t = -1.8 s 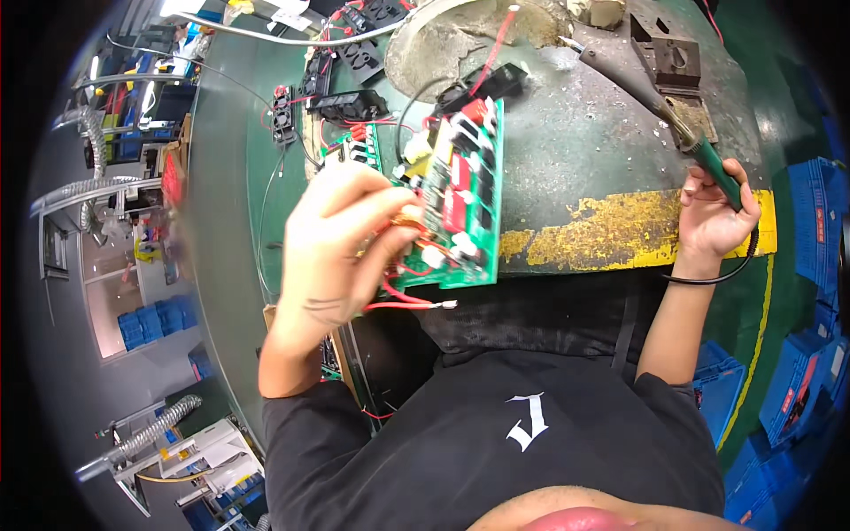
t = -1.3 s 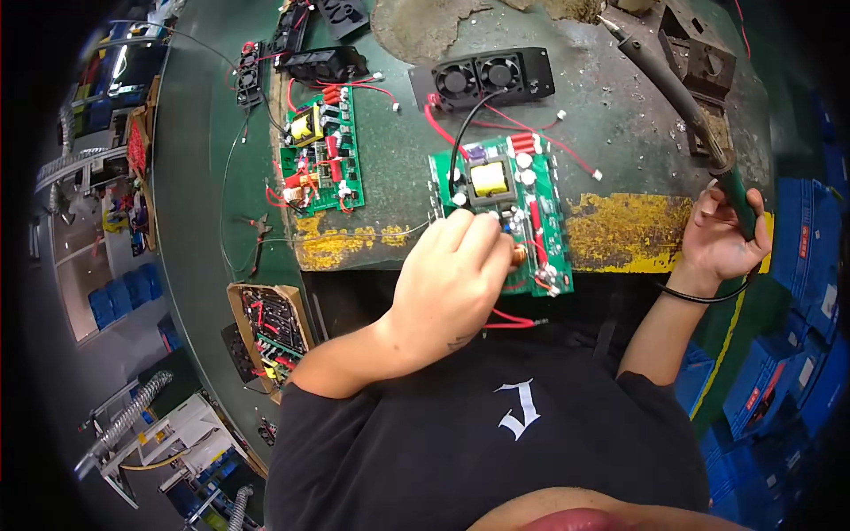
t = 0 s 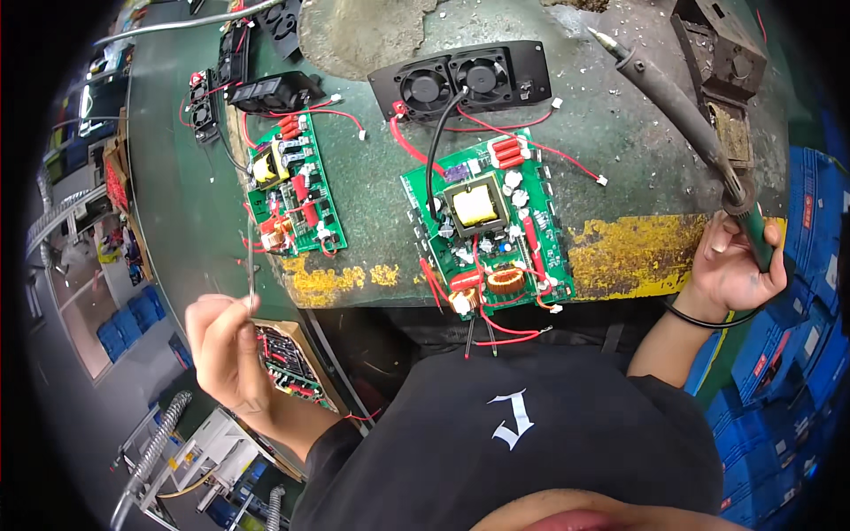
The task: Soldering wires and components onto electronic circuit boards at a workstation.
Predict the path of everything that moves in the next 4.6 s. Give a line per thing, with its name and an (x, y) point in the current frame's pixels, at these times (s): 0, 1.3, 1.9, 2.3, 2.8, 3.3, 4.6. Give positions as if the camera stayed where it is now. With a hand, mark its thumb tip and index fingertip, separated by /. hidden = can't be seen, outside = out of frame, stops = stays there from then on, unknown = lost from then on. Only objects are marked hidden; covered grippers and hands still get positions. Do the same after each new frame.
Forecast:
green-handled soldering iron: (709, 146) (668, 174) (670, 169) (669, 168) (669, 168) (670, 169) (686, 140)
silver solder wire: (251, 285) (497, 160) (496, 158) (495, 158) (494, 157) (494, 156) (382, 323)
left hand: (255, 319)/(247, 299) (460, 169)/(466, 132) (460, 171)/(466, 134) unknown
right hand: (785, 263)/(774, 227) (785, 231)/(753, 211) (784, 228)/(754, 208) (783, 226)/(753, 209) (781, 226)/(750, 209) (783, 227)/(750, 208) (788, 230)/(763, 203)

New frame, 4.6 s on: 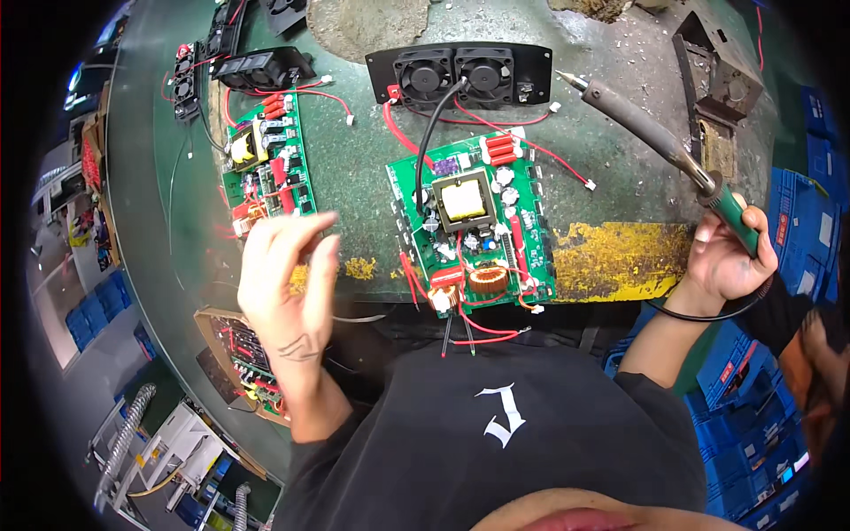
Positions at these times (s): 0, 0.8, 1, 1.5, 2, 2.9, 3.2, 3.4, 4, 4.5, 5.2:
green-handled soldering iron: (677, 153) (676, 158) (691, 158) (688, 155) (683, 153) (642, 170) (638, 168) (637, 167) (634, 164) stops
black dual-fan panel: (460, 74) (476, 81) (458, 95) (429, 87) (432, 98) (434, 103) stops
left hand: (334, 238)/(326, 221) (478, 148)/(481, 132) (450, 135)/(451, 122) (440, 134)/(429, 128) (468, 140)/(459, 139) (464, 160)/(456, 143) (464, 166)/(458, 146) (488, 150)/(481, 132) (467, 165)/(454, 154) stops
right hand: (770, 244)/(749, 218) (765, 241)/(744, 210) (772, 250)/(756, 220) (773, 251)/(757, 218) (774, 253)/(756, 224) (763, 247)/(732, 219) (761, 241)/(727, 215) (760, 240)/(725, 211) (758, 236)/(722, 206) (753, 234)/(719, 206) (751, 227)/(714, 201)

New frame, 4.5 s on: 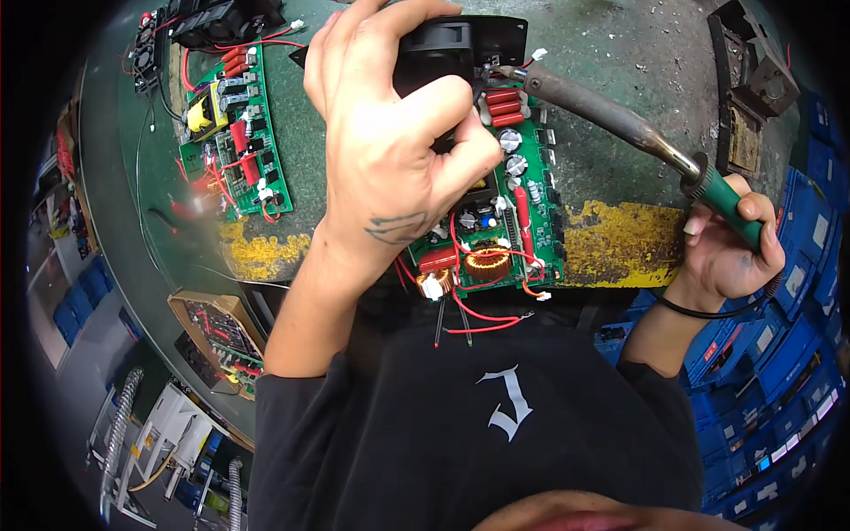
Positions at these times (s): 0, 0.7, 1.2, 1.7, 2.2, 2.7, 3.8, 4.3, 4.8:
left hand: (473, 127)/(455, 117) (470, 129)/(451, 116) (467, 137)/(458, 114) (493, 119)/(483, 97) (467, 143)/(461, 115) (484, 130)/(474, 105) (500, 128)/(476, 91) (485, 132)/(471, 98) (471, 131)/(466, 100)

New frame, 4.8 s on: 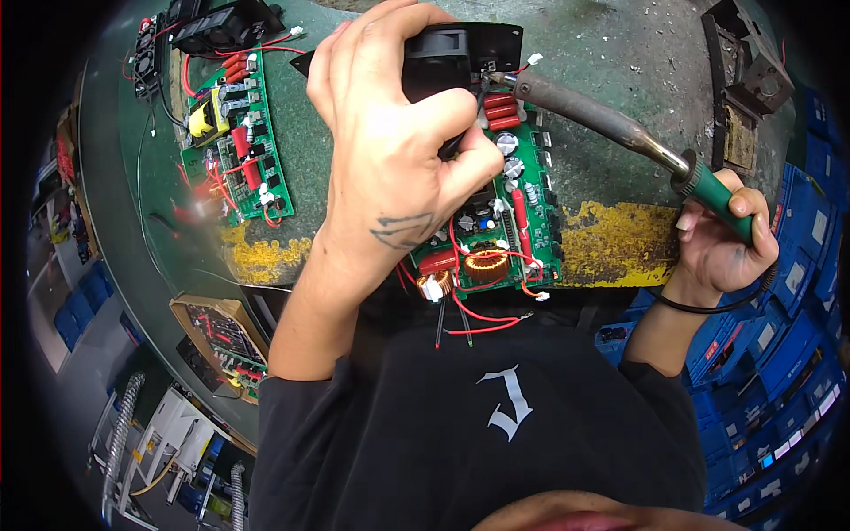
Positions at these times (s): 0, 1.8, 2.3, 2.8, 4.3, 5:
green-handled soldering iron: (641, 138) (686, 183) (686, 181) (690, 180) (718, 157) (712, 160)
green circuit board with wires: (487, 202) (487, 202) (487, 202) (487, 202) (149, 384) (181, 309)
left hand: (468, 135)/(463, 105) (465, 131)/(446, 123) (471, 136)/(450, 121) (477, 138)/(455, 120) (97, 403)/(90, 397) (182, 343)/(177, 350)
right hand: (768, 227)/(736, 202) (748, 302)/(735, 276) (748, 299)/(737, 270) (751, 297)/(738, 268) (758, 259)/(752, 227) (753, 265)/(750, 230)

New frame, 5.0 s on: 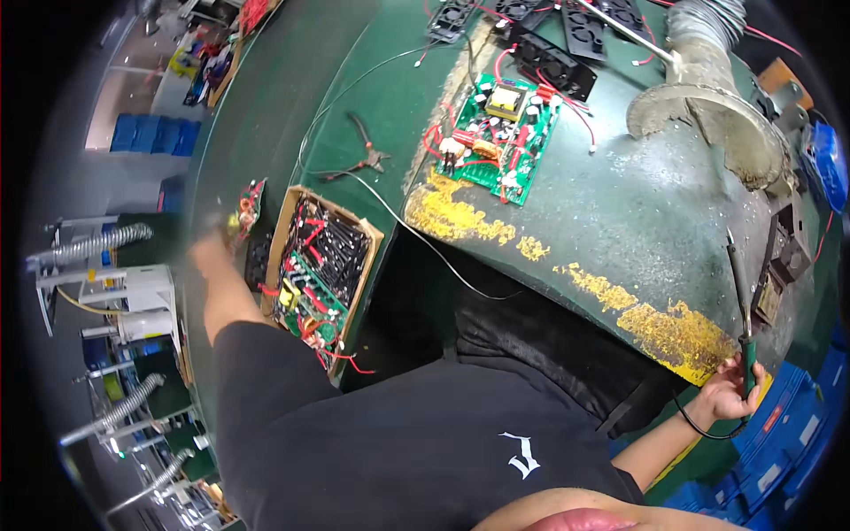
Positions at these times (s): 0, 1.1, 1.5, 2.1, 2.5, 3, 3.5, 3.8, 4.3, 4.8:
green circuit board with wires: (494, 135) (527, 192) (564, 235) (566, 237) (580, 238) (574, 238) (582, 236) (582, 238) (579, 239) (591, 234)
black dual-fan panel: (551, 62) (551, 62) (551, 62) (619, 129) (640, 132) stops
left hand: (224, 238)/(213, 239) (556, 189)/(527, 121) (609, 145)/(596, 76) (613, 138)/(633, 119) (612, 158)/(650, 125) (539, 307)/(614, 239) (566, 267)/(604, 222) (589, 249)/(607, 202) (600, 244)/(617, 200) (620, 226)/(618, 188)

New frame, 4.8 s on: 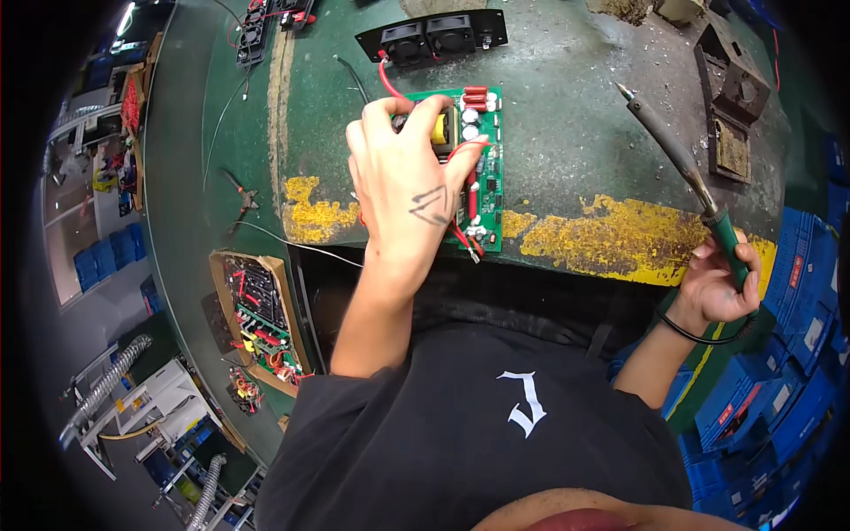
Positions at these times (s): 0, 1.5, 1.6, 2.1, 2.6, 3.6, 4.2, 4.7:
green-handled soldering iron: hidden (643, 105) (636, 101) (620, 109) (618, 107) (629, 111) (641, 102) (646, 103)
silver solder wire: (305, 247) (427, 100) (435, 75) (477, 74) (476, 70) (454, 84) (358, 207) hidden
left hand: (470, 146)/(442, 108) (396, 117)/(387, 95) (421, 84)/(417, 68) (451, 82)/(452, 69) (454, 79)/(456, 67) (432, 97)/(432, 81) (368, 92)/(361, 94) (444, 86)/(441, 69)

